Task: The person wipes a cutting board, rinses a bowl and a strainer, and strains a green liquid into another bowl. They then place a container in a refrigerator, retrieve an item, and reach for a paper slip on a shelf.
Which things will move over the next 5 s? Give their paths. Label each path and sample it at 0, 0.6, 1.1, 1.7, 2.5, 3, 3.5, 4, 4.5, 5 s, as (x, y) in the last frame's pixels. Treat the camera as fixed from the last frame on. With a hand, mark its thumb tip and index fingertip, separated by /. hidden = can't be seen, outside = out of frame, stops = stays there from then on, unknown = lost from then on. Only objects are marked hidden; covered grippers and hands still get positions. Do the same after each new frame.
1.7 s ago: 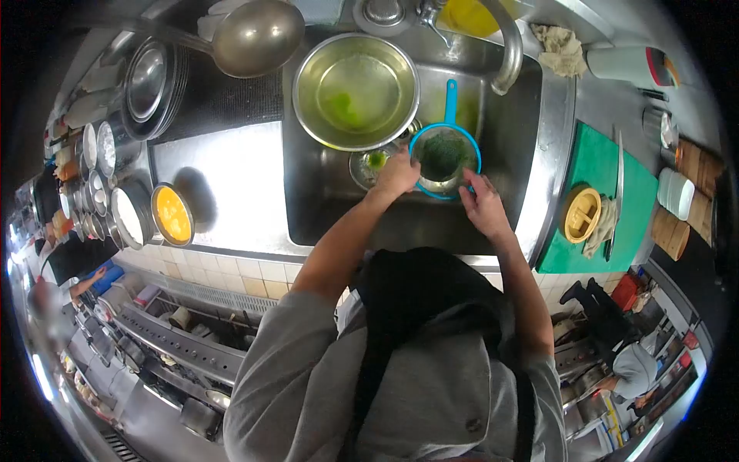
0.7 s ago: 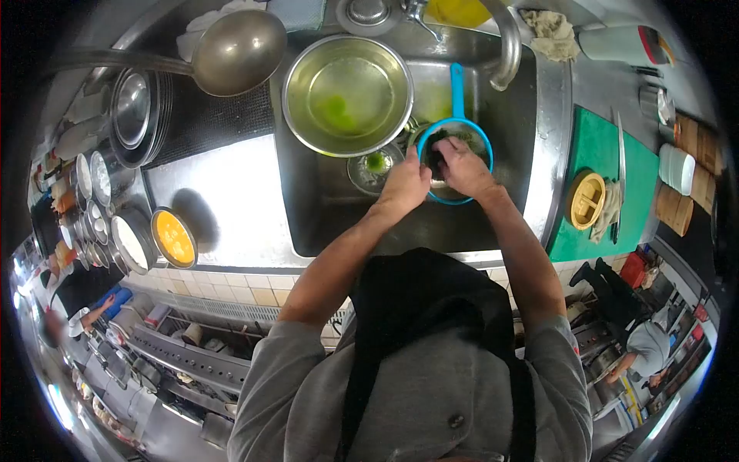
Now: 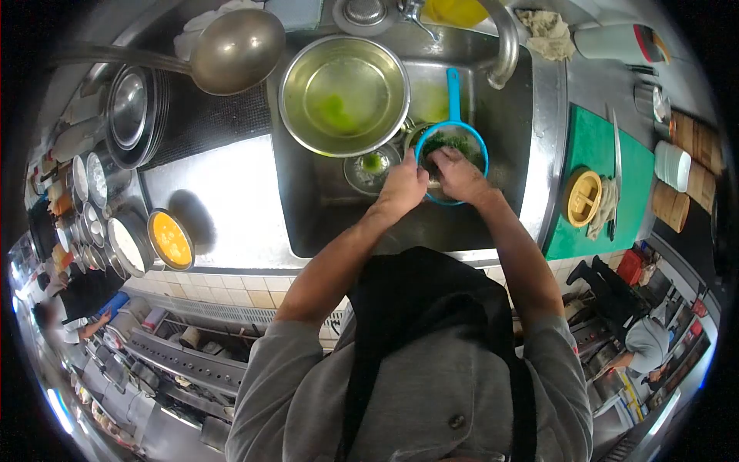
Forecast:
blue-rimmed mesh strainer: (451, 161) (451, 159) (442, 152) (401, 190) (403, 153) (617, 263) (558, 262) (555, 263) stops
left hand: (423, 168)/(414, 155) (422, 169)/(415, 155) (412, 150)/(407, 136) (382, 170)/(382, 160) (372, 146)/(378, 105) (333, 208)/(334, 193) (321, 249)/(322, 238) (305, 301)/(296, 289) (313, 291)/(308, 279) (340, 207)/(327, 198)
right hand: (443, 168)/(434, 156) (437, 171)/(431, 150) (472, 166)/(469, 151) (456, 204)/(458, 173) (425, 261)/(412, 242) (582, 315)/(585, 296) (547, 284)/(544, 279) (516, 261)/(523, 245) (523, 256)/(532, 241) (533, 284)/(535, 278)

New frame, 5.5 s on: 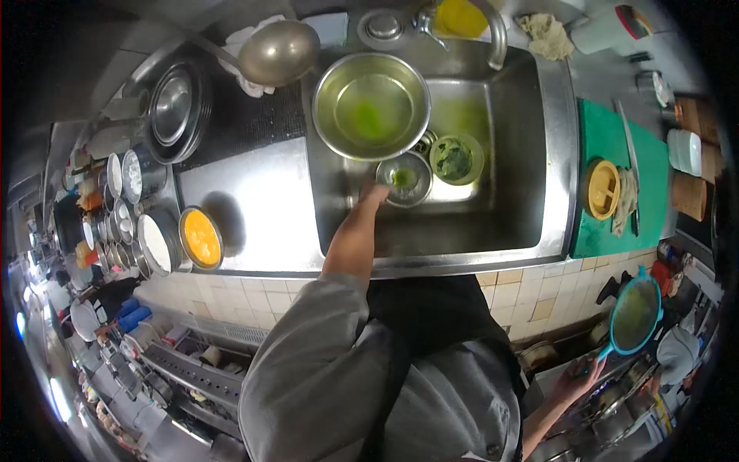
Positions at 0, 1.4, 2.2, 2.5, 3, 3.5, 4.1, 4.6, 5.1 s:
blue-rimmed mesh strainer: (635, 315) (376, 121) stops
small steel bowl: (404, 179) (374, 113) stops
translucent round plastic container: (456, 159) (456, 159) (463, 152) (502, 153) (638, 121) (639, 134) (629, 136) stops
yellow round lid: (603, 189) (603, 189) (603, 189) (603, 189) (603, 189) (603, 189) (625, 218) (650, 140) (650, 135)
left hand: (383, 191)/(383, 191) (353, 102)/(336, 92) (458, 179)/(453, 170) (497, 192)/(496, 179) (642, 161)/(641, 142) (647, 163)/(653, 142) (631, 222)/(645, 221) (665, 145)/(665, 134) (660, 218)/(668, 211)
right hand: (596, 358)/(602, 349) (548, 198)/(546, 186) (616, 260)/(620, 253) (600, 272)/(602, 266) (581, 288)/(582, 284) (560, 304)/(559, 301) (560, 294)/(559, 291) (554, 291)/(553, 288) (563, 288)/(560, 285)

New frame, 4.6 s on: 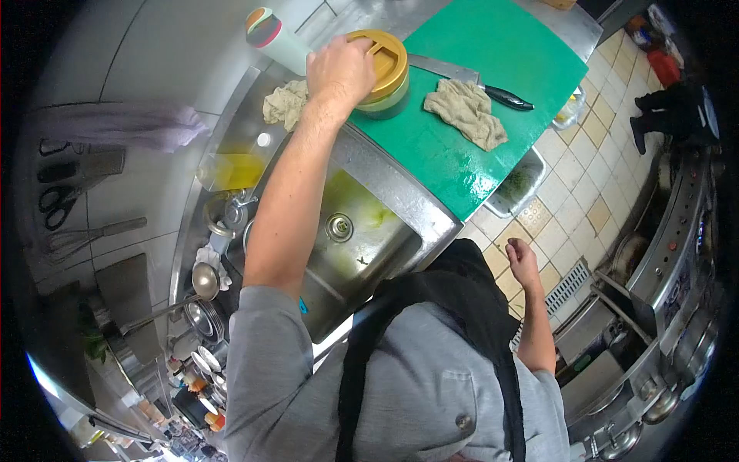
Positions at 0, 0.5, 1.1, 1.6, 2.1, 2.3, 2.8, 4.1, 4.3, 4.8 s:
beige wiping cloth: (465, 112) (465, 112) (469, 186) (350, 139) (345, 161) (291, 121) stops
curved steel faucet: (212, 219) (212, 219) (212, 219) (212, 219) (212, 219) (212, 219) (228, 208) (223, 195) (223, 195) (217, 217)
left hand: (370, 54)/(370, 37) (446, 112)/(447, 90) (437, 194)/(453, 183) (349, 143)/(338, 128) (346, 174)/(335, 154) (303, 139)/(277, 121) (262, 186)/(265, 184) (241, 216)/(241, 206) (252, 221)/(247, 209) (221, 230)/(227, 218)
right hand: (509, 243)/(510, 238) (511, 235)/(511, 232) (479, 248)/(482, 243) (489, 244)/(493, 239) (487, 254)/(489, 249) (477, 265)/(480, 259) (443, 269)/(444, 264) (243, 225)/(249, 217) (251, 207)/(250, 206) (250, 227)/(251, 230)

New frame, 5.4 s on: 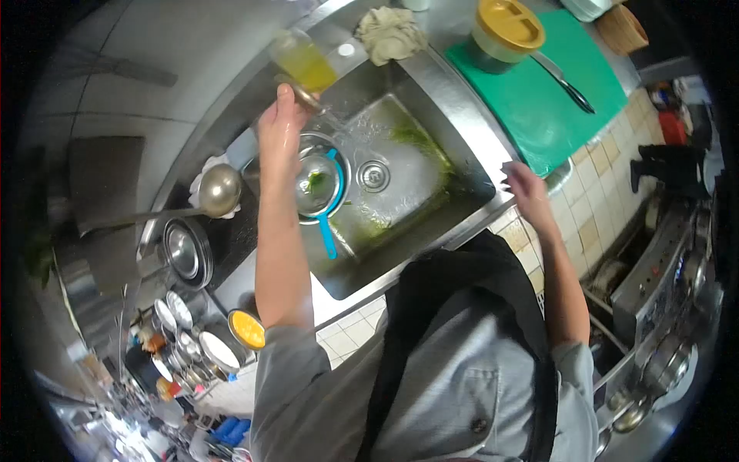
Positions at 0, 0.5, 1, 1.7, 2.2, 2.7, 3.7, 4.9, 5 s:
translucent round plastic container: (499, 46) (499, 46) (499, 46) (499, 46) (510, 40) (536, 55) (677, 132) (686, 98) (687, 96)
yellow round lid: (510, 23) (510, 23) (510, 23) (510, 23) (520, 24) (551, 45) (683, 124) (688, 92) (689, 91)
curved steel faucet: (298, 90) (307, 105) (296, 95) (309, 78) hidden hidden hidden hidden hidden
left hand: (287, 82)/(301, 83) (351, 124)/(343, 121) (317, 115)/(298, 92) (496, 24)/(460, 33) (520, 34)/(511, 45) (545, 57)/(542, 66) (680, 125)/(676, 121) (686, 96)/(682, 91) (686, 92)/(682, 87)
right hand: (508, 172)/(503, 163) (610, 240)/(608, 235) (614, 211)/(608, 209) (610, 239)/(607, 234) (588, 300)/(585, 298) (610, 298)/(607, 295) (657, 256)/(655, 256) unknown

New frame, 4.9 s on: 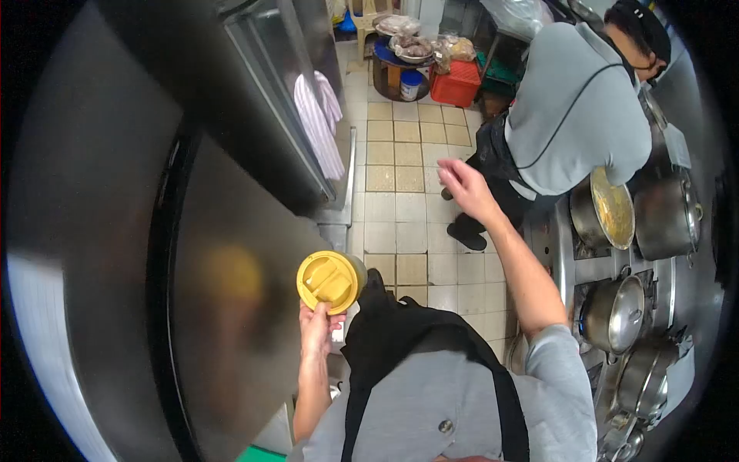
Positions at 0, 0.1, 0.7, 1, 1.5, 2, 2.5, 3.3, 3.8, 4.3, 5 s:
translucent round plastic container: (344, 278) (347, 252) (335, 207) (334, 220) (332, 194) (333, 151) (310, 163) (293, 171) (293, 171) hidden hidden
yellow round lid: (327, 283) (331, 255) (317, 216) (318, 227) (324, 199) (331, 150) (308, 162) (290, 170) (290, 170) hidden hidden
steel refrigerator door: (303, 92) (303, 92) (303, 92) (334, 16) (369, 32) (404, 56) (407, 88) (414, 83) (368, 30) (338, 90) hidden
left hand: (331, 304)/(323, 292) (329, 275)/(322, 265) (325, 230)/(313, 227) (335, 235)/(322, 238) (329, 210)/(322, 215) (334, 161)/(328, 166) (312, 166)/(311, 171) (322, 169)/(317, 176) (305, 256)/(312, 262) (280, 287)/(281, 282) (479, 419)/(480, 417)
right hand: (450, 172)/(447, 163) (421, 113)/(418, 105) (318, 10)/(312, 14) (303, 20)/(288, 36) (415, 17)/(394, 24) (480, 23)/(471, 24) (499, 29)/(497, 32) (499, 38)/(499, 39) (446, 30)/(439, 29) (377, 74)/(366, 52) (362, 396)/(350, 397)

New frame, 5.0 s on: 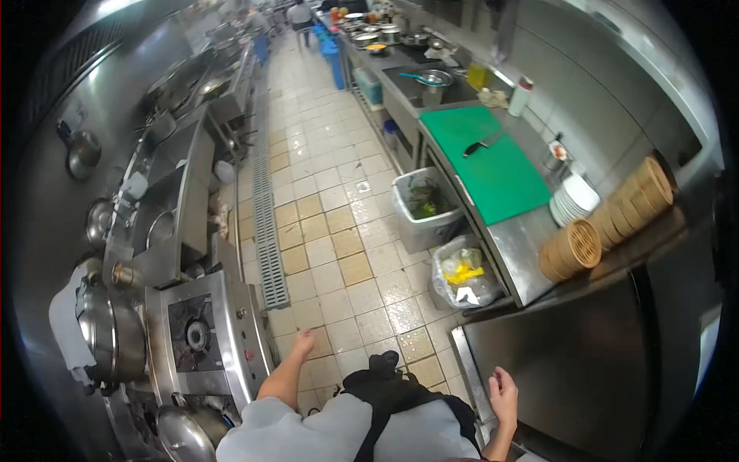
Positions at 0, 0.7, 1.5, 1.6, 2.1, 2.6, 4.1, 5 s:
left hand: (317, 331)/(312, 327) (283, 293)/(275, 287) (290, 298)/(286, 303) (272, 276)/(268, 281) (244, 171)/(244, 174) (242, 169)/(240, 172) (245, 105)/(245, 107) (265, 77)/(266, 78)
right hand: (492, 376)/(497, 367) (435, 271)/(434, 263) (346, 164)/(347, 164) (340, 158)/(342, 159) (335, 140)/(338, 142) (323, 114)/(326, 117) (307, 92)/(310, 96) (320, 64)/(322, 67)

